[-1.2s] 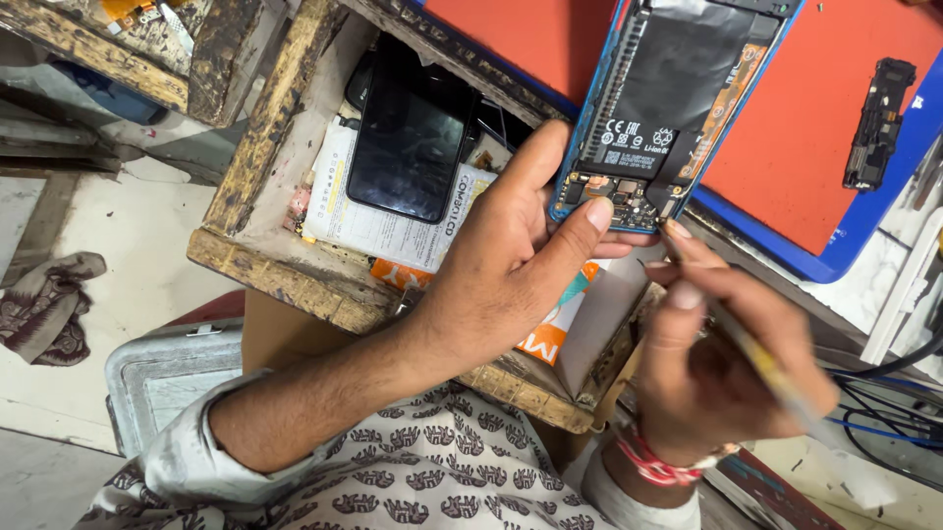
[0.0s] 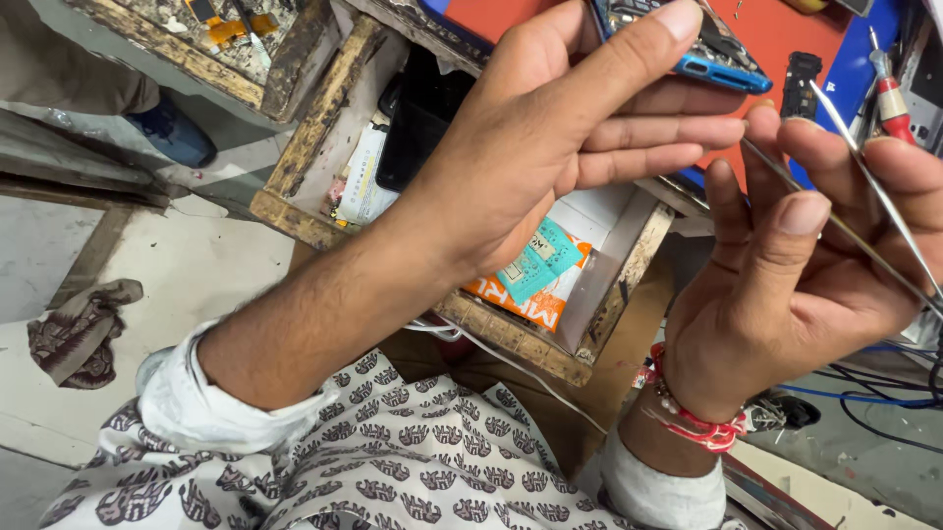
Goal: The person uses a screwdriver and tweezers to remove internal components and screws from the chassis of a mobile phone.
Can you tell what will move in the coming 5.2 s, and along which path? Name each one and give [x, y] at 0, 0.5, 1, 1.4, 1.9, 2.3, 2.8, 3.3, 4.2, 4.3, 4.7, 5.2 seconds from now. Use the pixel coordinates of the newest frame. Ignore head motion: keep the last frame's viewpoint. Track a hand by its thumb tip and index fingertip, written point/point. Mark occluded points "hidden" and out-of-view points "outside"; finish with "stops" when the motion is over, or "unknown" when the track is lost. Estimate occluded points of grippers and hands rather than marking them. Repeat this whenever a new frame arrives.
blue opened phone chassis: [681, 32] [696, 25] [629, 52] [626, 45] [669, 30] [683, 29] [679, 11] [682, 17] [649, 40] [649, 42] [706, 71] outside
metal tweezers: [869, 213] [865, 205] [877, 271] [872, 278] [873, 279] [895, 195] outside [887, 12] [811, 4] outside [813, 49] hidden
small black plastic phone cover piece: [800, 88] [800, 88] [800, 88] [800, 88] [800, 88] [800, 88] outside outside outside outside outside hidden
left hand: [658, 20]/[681, 50] [639, 4]/[671, 5] [624, 128]/[639, 103] [621, 158]/[623, 116] [583, 235]/[667, 132] [607, 182]/[745, 72] [692, 190]/outside [744, 164]/outside [711, 138]/[713, 35] [715, 125]/[711, 33] [660, 91]/outside outside
right hand: [806, 199]/[870, 170] [797, 183]/[860, 158] [821, 228]/[877, 210] [856, 268]/[852, 250] [913, 266]/[863, 260] [866, 147]/[873, 158] [863, 34]/[925, 51] [883, 54]/[930, 42] [774, 74]/[795, 58] [767, 73]/[792, 62] [738, 105]/[805, 32] [811, 51]/outside

